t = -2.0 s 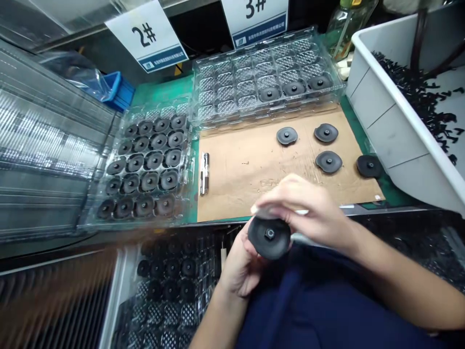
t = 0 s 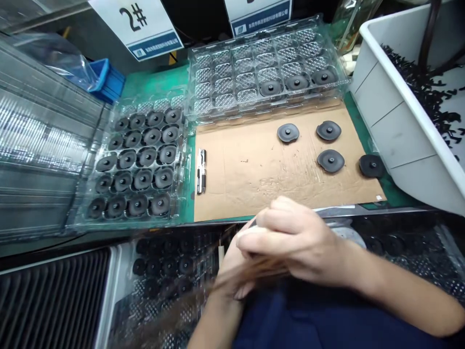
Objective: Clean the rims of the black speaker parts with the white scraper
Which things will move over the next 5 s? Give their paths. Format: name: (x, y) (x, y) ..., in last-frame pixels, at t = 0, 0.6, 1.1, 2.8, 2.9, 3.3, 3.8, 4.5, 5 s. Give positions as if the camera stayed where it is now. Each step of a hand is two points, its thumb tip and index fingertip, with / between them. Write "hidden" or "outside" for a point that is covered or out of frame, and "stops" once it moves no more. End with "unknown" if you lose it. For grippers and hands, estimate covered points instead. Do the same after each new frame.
black speaker part: hidden (266, 237) hidden hidden hidden (256, 234) (267, 230) (242, 245) (149, 329)
white wedge-shaped scraper: hidden (292, 213) (246, 233) hidden hidden (280, 181) stops
left hand: (265, 244)/(263, 230) (247, 246)/(266, 211) (258, 238)/(273, 220) unknown
right hand: (266, 229)/(249, 230) (297, 215)/(286, 209) (274, 230)/(253, 228) (258, 238)/(240, 235) (258, 231)/(240, 229) (291, 198)/(281, 190) (292, 221)/(281, 222) (272, 239)/(268, 242) (275, 230)/(274, 225)

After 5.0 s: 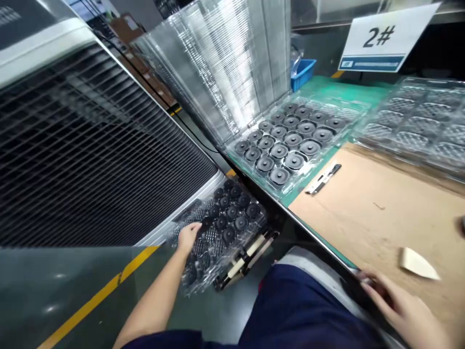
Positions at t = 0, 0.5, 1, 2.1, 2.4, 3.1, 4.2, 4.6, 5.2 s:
black speaker part: (204, 226) (197, 202) hidden hidden hidden (221, 200) stops
black speaker part: hidden hidden hidden hidden hidden (385, 272) (407, 256) hidden hidden
white wedge-shaped scraper: (418, 263) (418, 263) (418, 263) (418, 263) (418, 263) (418, 263) (442, 277) (460, 288) (460, 280)
left hand: (204, 223)/(202, 222) (204, 199)/(201, 196) (268, 241)/(275, 235) (348, 231)/(371, 230) (382, 246)/(395, 234) (380, 299)/(389, 257) (422, 281)/(401, 244) unknown
right hand: (361, 287)/(356, 280) (349, 287)/(346, 278) (363, 262)/(357, 261) unknown

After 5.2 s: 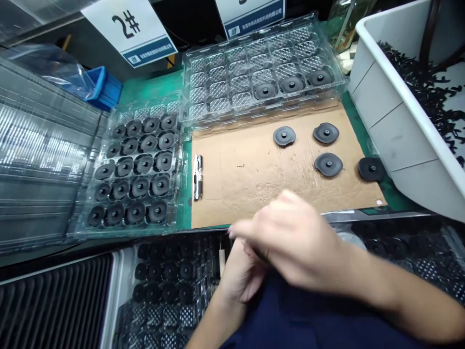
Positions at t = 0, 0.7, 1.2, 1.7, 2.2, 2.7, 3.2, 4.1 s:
black speaker part: hidden (251, 227) (241, 235) (249, 249) (251, 245) (259, 250) (255, 246) (249, 242)
white wedge-shaped scraper: (251, 227) (258, 208) (233, 253) (260, 210) (289, 228) (258, 230) (224, 233) (265, 213)
left hand: (264, 233)/(265, 214) (236, 239)/(249, 211) (236, 251)/(239, 211) (226, 263)/(251, 220) (233, 261)/(254, 218) (250, 248)/(263, 229) (238, 243)/(260, 220) (234, 251)/(250, 221)
right hand: (258, 234)/(240, 228) (264, 216)/(251, 201) (250, 264)/(233, 257) (276, 213)/(258, 203) (294, 228)/(286, 220) (263, 235)/(247, 232) (259, 227)/(239, 229) (270, 218)/(255, 213)

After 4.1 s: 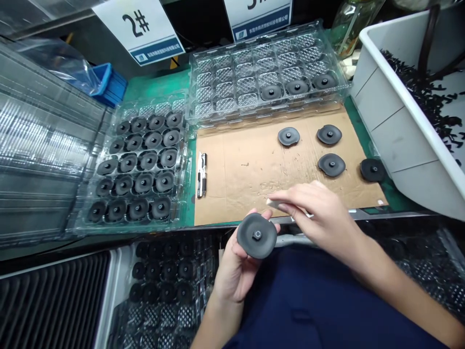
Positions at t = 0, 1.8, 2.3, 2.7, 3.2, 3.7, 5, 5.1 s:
black speaker part: (256, 236) (253, 217) (264, 232) (260, 235) (255, 240) (268, 233) (269, 232) (266, 227)
white wedge-shaped scraper: (276, 204) (236, 236) (276, 218) (242, 246) (265, 192) stops
left hand: (243, 243)/(256, 216) (255, 233)/(247, 204) (257, 240)/(257, 212) unknown
right hand: (277, 212)/(263, 206) (261, 245)/(241, 234) (284, 232)/(266, 226) (258, 244)/(241, 244) (277, 203)/(266, 195) (291, 225)/(280, 219) (295, 237)/(296, 233) (296, 232)/(295, 230)

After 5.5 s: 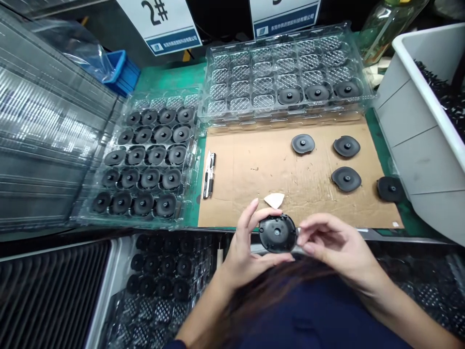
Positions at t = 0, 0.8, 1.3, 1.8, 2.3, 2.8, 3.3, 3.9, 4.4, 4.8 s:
black speaker part: (278, 233) (285, 261) (288, 253) (279, 223) (175, 104) (189, 98) stops
black speaker part: (303, 143) (303, 143) (303, 143) (303, 143) (303, 143) (303, 143) (300, 142) (281, 257) (248, 248) (254, 251)
white wedge-shaped scraper: (274, 200) (274, 200) (274, 200) (274, 200) (274, 200) (274, 200) (274, 200) (274, 200) (272, 217) (248, 248)
left hand: (290, 264)/(254, 201) (300, 304)/(276, 211) (302, 290)/(271, 209) (266, 222)/(272, 233) (175, 112)/(176, 116) (179, 110)/(172, 104) (226, 240)/(228, 234) (265, 248)/(291, 244) (234, 267)/(239, 231) (255, 260)/(258, 228)
right hand: (302, 247)/(298, 229) (302, 279)/(291, 253) (323, 259)/(321, 251) (292, 228)/(294, 241) (296, 200)/(291, 204) (297, 192)/(291, 199) (292, 151)/(303, 128) (291, 293)/(274, 231) (270, 223)/(266, 216) (268, 261)/(253, 249)

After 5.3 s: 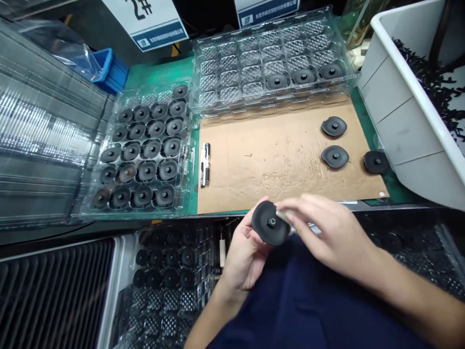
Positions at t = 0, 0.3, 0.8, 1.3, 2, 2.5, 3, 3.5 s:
black speaker part: (271, 223) (274, 232) (268, 223) (248, 211) (264, 227) (276, 232) (272, 230) (268, 231)
white wedge-shaped scraper: (285, 215) (269, 208) (284, 202) (258, 228) (262, 197) (295, 194) (261, 219) (295, 197)
left hand: (264, 231)/(263, 203) (269, 231)/(274, 216) (255, 230)/(267, 203) (250, 218)/(252, 197) (252, 235)/(265, 203) (268, 241)/(280, 208) (265, 236)/(271, 209) (260, 246)/(271, 206)
right hand: (284, 222)/(271, 217) (272, 217)/(255, 217) (289, 197)/(280, 193) (257, 222)/(243, 219) (276, 203)/(259, 200) (306, 205)/(290, 191) (291, 221)/(268, 224) (300, 209)/(287, 193)

